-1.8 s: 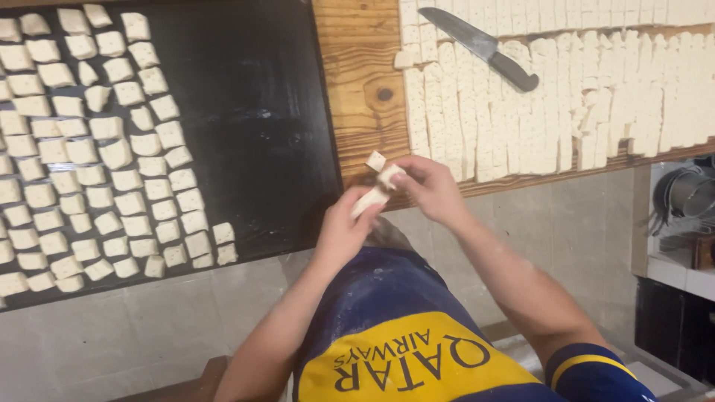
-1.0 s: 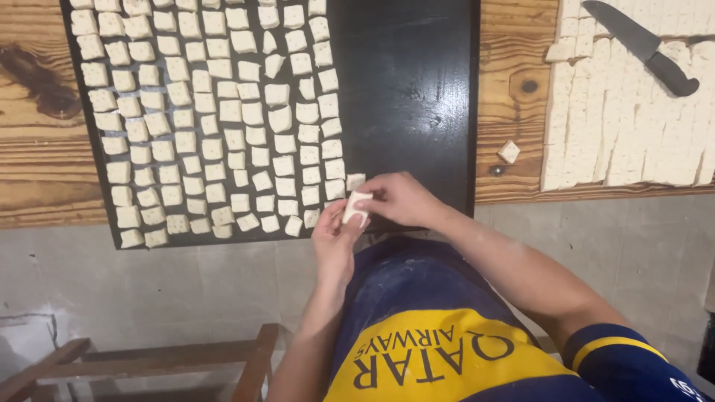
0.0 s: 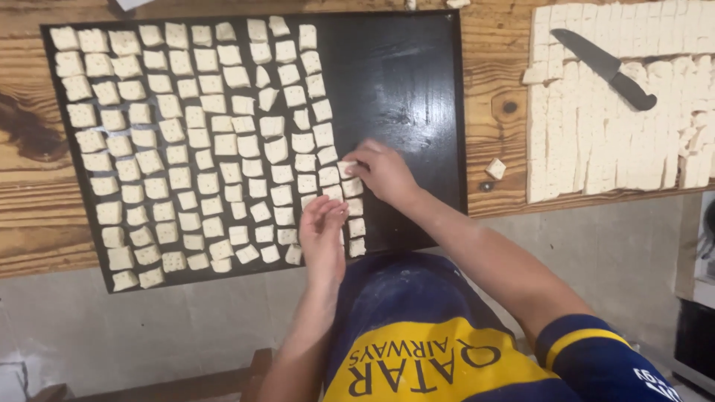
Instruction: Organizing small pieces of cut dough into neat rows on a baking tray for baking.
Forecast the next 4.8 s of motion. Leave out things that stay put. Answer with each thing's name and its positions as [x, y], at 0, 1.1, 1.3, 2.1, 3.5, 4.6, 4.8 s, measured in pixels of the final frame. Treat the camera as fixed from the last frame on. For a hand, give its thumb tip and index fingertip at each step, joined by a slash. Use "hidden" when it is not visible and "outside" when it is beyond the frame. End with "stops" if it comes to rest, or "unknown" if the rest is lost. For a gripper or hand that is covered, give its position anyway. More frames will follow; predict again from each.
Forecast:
short strip of dough squares: [541, 33] [590, 13] [586, 27] [470, 96] [346, 100] [361, 100] [361, 100]
small clump of dough squares: [535, 75] [535, 75] [535, 75] [535, 75] [535, 75] [533, 90] [524, 78]
left hand: [341, 211]/[327, 199] [567, 53]/[540, 31] [561, 62]/[545, 40] [460, 107]/[451, 91] [351, 165]/[324, 138] [535, 99]/[536, 78] [535, 83]/[524, 84]
right hand: [348, 170]/[346, 159] [559, 32]/[550, 23] [561, 33]/[560, 27] [481, 70]/[478, 48] [347, 94]/[344, 92] [547, 94]/[548, 88] [541, 83]/[532, 74]

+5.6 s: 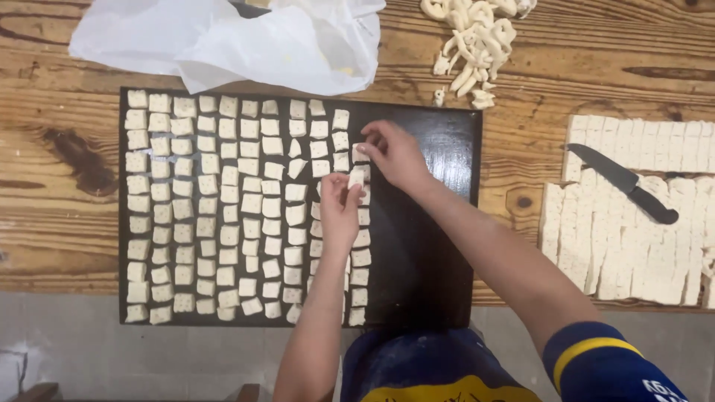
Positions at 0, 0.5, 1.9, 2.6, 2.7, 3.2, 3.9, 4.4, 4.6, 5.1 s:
black-handled kitchen knife: [623, 181] [623, 181] [623, 181] [634, 170] [652, 148] [684, 134] stops
small clump of dough squares: [356, 178] [361, 135] stops
handful of dough squares: hidden hidden [551, 219] [551, 219] [551, 219] [551, 219] [576, 220] [605, 267] [561, 275] [380, 291]
left hand: [355, 186]/[346, 177] [338, 220]/[333, 205] [304, 286]/[307, 281] [436, 272]/[437, 268] [474, 275]/[474, 271] [580, 283]/[551, 250] [568, 242]/[556, 215] [566, 258]/[565, 266] [514, 268]/[524, 249] [392, 314]/[370, 276]
right hand: [360, 154]/[364, 143] [371, 127]/[379, 108] [380, 118]/[392, 128] [656, 202]/[661, 188] [678, 180]/[679, 164] [569, 211]/[565, 184] [586, 229]/[598, 207] [601, 269]/[620, 260] [560, 282]/[578, 272] [405, 297]/[404, 284]

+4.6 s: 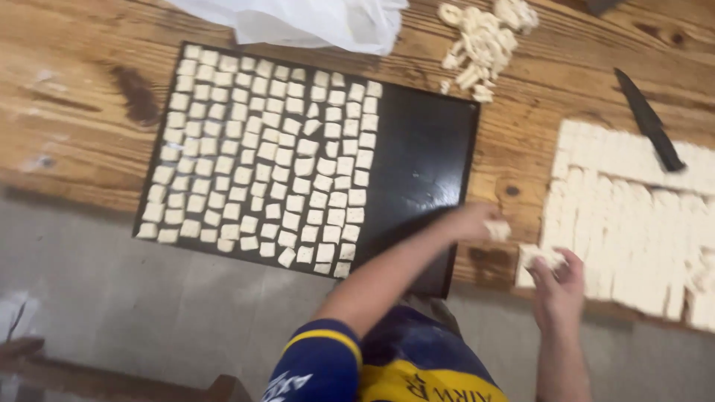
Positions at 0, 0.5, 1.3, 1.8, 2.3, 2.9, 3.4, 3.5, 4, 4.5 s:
handful of dough squares: [542, 259] [366, 244] [339, 264] [347, 270] [352, 258] [367, 226] [383, 198] stops
short strip of dough squares: hidden [526, 266] [526, 266] [526, 266] [526, 266] [526, 266] [526, 266] [528, 267] [538, 269] [414, 247]
left hand: [495, 241]/[507, 227] [373, 261]/[359, 228] [334, 266]/[333, 248] [350, 274]/[349, 259] [354, 260]/[353, 245] [364, 233]/[357, 223] [397, 253]/[401, 245] [436, 262]/[438, 253] [539, 276]/[537, 266] [423, 250]/[422, 234]
right hand: [538, 262]/[556, 253] [387, 244]/[389, 232] [352, 263]/[353, 250] [355, 249]/[355, 243] [362, 231]/[362, 228] [365, 221]/[367, 213] [451, 218]/[458, 198] [506, 236]/[513, 221] [539, 272]/[546, 264] [444, 198]/[442, 187]

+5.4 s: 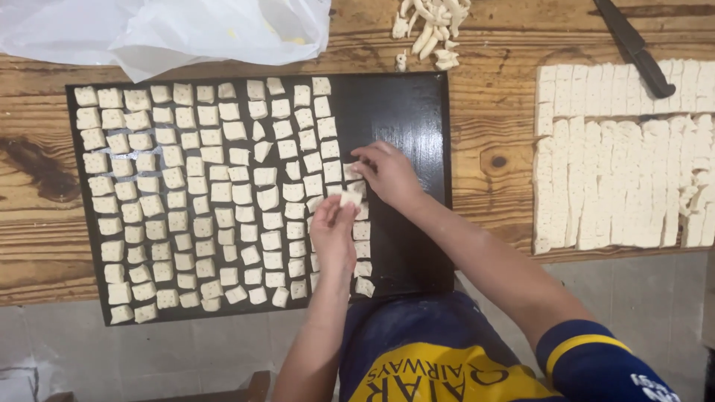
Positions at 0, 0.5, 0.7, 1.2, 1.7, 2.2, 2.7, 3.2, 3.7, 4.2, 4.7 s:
short strip of dough squares: [350, 200] [351, 153] [348, 151] [349, 151] [349, 151] [349, 151] [349, 151] hidden hidden hidden hidden
short strip of dough squares: [545, 100] [545, 100] [545, 100] [545, 100] [556, 96] [567, 103] [373, 168] [340, 157] [334, 161] [327, 177] [388, 255]
left hand: [353, 206]/[341, 198] [344, 207]/[338, 195] [348, 220]/[344, 209] [430, 199]/[432, 194] [562, 128]/[546, 103] [550, 121]/[550, 103] [379, 168]/[369, 160] [343, 166]/[334, 155] [332, 166]/[326, 148] [329, 178]/[317, 168] [357, 272]/[349, 254]
right hand: [353, 171]/[351, 162] [350, 148]/[350, 136] [352, 148]/[351, 137] [543, 91]/[556, 59] [549, 106]/[549, 89] [573, 103]/[573, 83] [382, 125]/[379, 111] [342, 144]/[336, 133] [334, 122]/[334, 112] [338, 87]/[359, 77] [384, 257]/[381, 246]

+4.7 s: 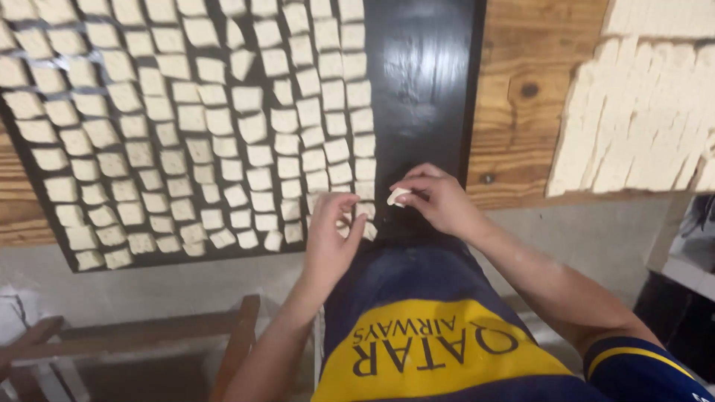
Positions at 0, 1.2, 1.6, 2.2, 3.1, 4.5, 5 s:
short strip of dough squares: [398, 197] [393, 228] [393, 228] [393, 228] hidden hidden hidden
short strip of dough squares: hidden [597, 98] [630, 106] [599, 79] [381, 244] hidden hidden
long strip of dough squares: hidden [567, 152] [567, 152] [567, 152] [567, 152] [548, 125] [499, 171]
left hand: [365, 216]/[356, 196] [605, 139]/[587, 103] [613, 126]/[619, 102] [606, 83]/[602, 66] [385, 248]/[373, 230] [562, 170]/[536, 138] [515, 175]/[504, 157]
right hand: [396, 199]/[392, 186] [586, 109]/[595, 89] [631, 113]/[641, 87] [623, 121]/[615, 109] [393, 229]/[389, 213] [556, 126]/[574, 103] [523, 158]/[522, 130]

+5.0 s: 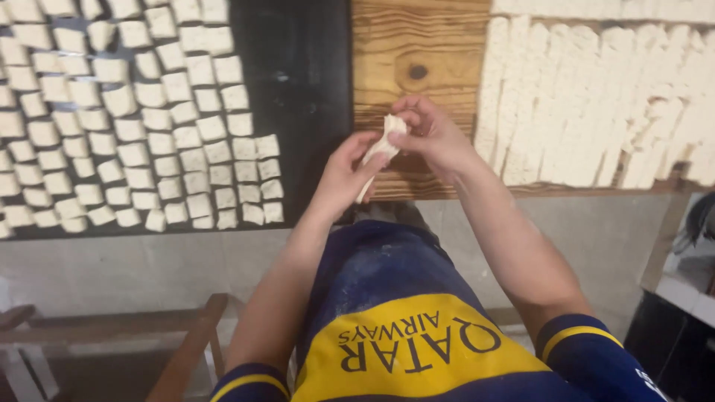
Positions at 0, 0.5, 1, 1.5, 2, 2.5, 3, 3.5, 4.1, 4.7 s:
long strip of dough squares: [381, 154] [276, 200] [255, 173] [241, 152] [246, 134] [237, 45] hidden hidden hidden hidden
small dough square: hidden hidden hidden hidden hidden hidden hidden outside [418, 21] [297, 112]
left hand: [385, 156]/[381, 139] [266, 195]/[271, 177] [241, 160]/[249, 147] [228, 142]/[231, 121] [232, 130]/[226, 116] [219, 67]/[208, 43] [224, 123]/[215, 109] [390, 76]/[377, 43] [417, 24]/[413, 13] [299, 113]/[296, 96]
right hand: [386, 137]/[389, 108] [257, 132]/[256, 113] [244, 99]/[247, 88] [241, 69]/[244, 61] [238, 68]/[236, 56] [216, 40]/[219, 29] outside outside outside outside

